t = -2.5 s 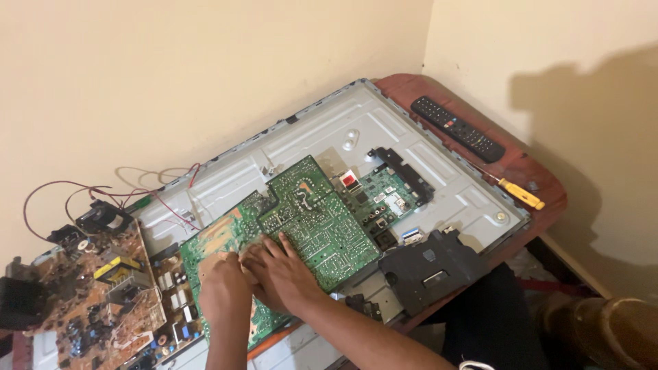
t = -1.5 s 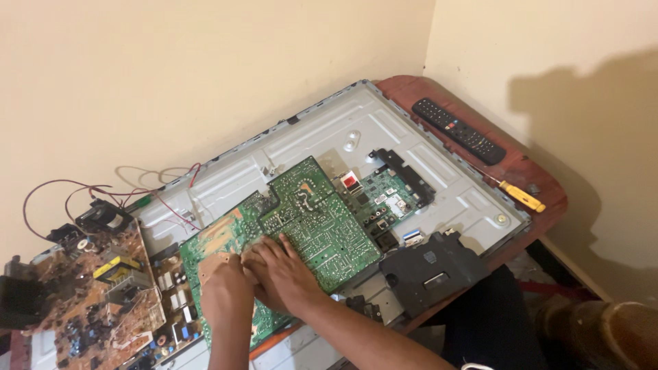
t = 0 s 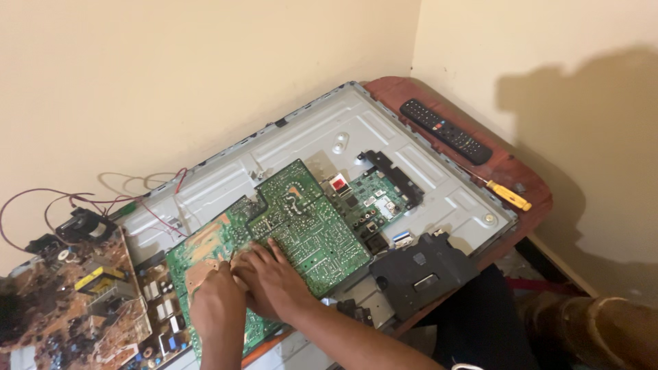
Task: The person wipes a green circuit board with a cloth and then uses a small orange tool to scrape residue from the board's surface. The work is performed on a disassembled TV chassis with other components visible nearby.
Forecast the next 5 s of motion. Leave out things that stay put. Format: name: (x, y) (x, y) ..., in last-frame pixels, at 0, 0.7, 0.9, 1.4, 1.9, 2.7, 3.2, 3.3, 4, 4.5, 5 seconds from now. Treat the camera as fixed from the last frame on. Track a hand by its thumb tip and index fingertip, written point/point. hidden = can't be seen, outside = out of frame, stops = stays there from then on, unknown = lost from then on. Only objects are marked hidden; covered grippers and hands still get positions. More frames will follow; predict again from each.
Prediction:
small metal scraper blade: (231, 261) (230, 257) (234, 259) (235, 259) (221, 271) (229, 259) (233, 254) (233, 253) hidden hidden hidden
left hand: (227, 281)/(225, 277) (229, 272)/(228, 272) (232, 277)/(232, 278) (236, 278)/(231, 275) (223, 271)/(217, 258) (224, 278)/(220, 261) (230, 274)/(229, 257) (228, 270)/(229, 254) (228, 272)/(228, 276) (232, 278)/(233, 281) (234, 273)/(235, 283)
right hand: (241, 290)/(234, 267) (251, 295)/(236, 267) (247, 292)/(236, 264) (246, 291)/(238, 265) (244, 292)/(235, 267) (244, 290)/(240, 267) (244, 289)/(242, 267) (242, 287)/(238, 264) (247, 289)/(238, 257) stops

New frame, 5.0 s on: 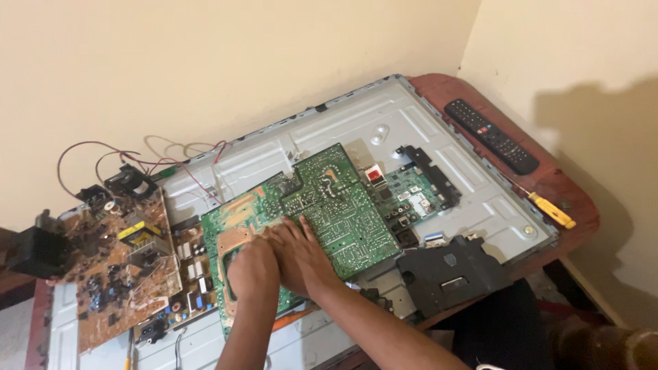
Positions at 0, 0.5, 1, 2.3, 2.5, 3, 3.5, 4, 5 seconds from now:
orange toothbrush: (289, 320) (289, 320) (289, 320) (293, 289) (295, 215) (281, 237) (253, 271) (277, 233) (296, 333)
small metal scraper blade: hidden hidden (205, 293) (203, 300) (203, 303) (208, 305) (206, 296) (207, 295) (201, 315)
left hand: (260, 248)/(260, 258) (259, 248)/(261, 253) (203, 308)/(196, 292) (206, 324)/(198, 303) (207, 324)/(201, 304) (208, 323)/(202, 303) (208, 321)/(200, 302) (208, 323)/(199, 301) (206, 321)/(196, 307)
right hand: (271, 262)/(268, 231) (275, 262)/(266, 231) (278, 267)/(272, 253) (307, 306)/(298, 290) (297, 236)/(290, 219) (286, 252)/(269, 236) (279, 274)/(257, 259) (294, 254)/(281, 238) (263, 291)/(263, 268)

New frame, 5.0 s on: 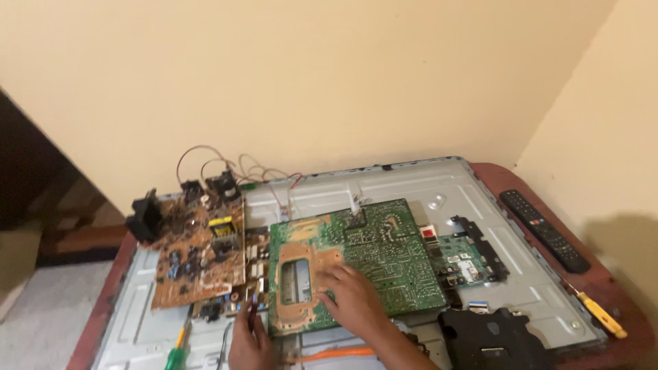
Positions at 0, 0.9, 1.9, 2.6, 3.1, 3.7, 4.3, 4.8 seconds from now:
small metal scraper blade: (253, 306) (316, 245) hidden hidden hidden hidden hidden hidden
left hand: (256, 312)/(250, 298) (309, 255)/(304, 252) (313, 253)/(310, 256) (314, 251)/(311, 253) (316, 262)/(314, 262) (314, 252)/(313, 254) (314, 255)/(313, 257) (312, 258)/(310, 262)
right hand: (318, 298)/(321, 278) (309, 294)/(318, 258) (316, 291)/(319, 254) (315, 291)/(320, 255) (321, 292)/(316, 257) stops

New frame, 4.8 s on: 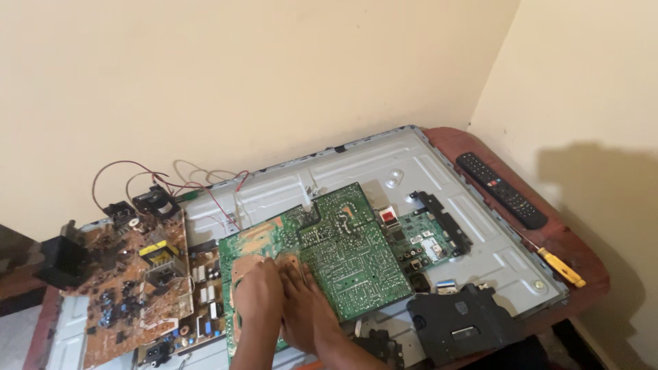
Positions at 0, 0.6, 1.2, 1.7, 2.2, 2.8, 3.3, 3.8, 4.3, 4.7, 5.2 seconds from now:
left hand: (269, 272)/(268, 276) (270, 269)/(269, 272) (275, 266)/(274, 268) (279, 266)/(276, 272) (277, 268)/(273, 273) (271, 261)/(269, 262) (271, 260)/(269, 260) (272, 256)/(273, 261) (270, 254)/(273, 258) (273, 256)/(274, 261) (275, 262)/(273, 269)

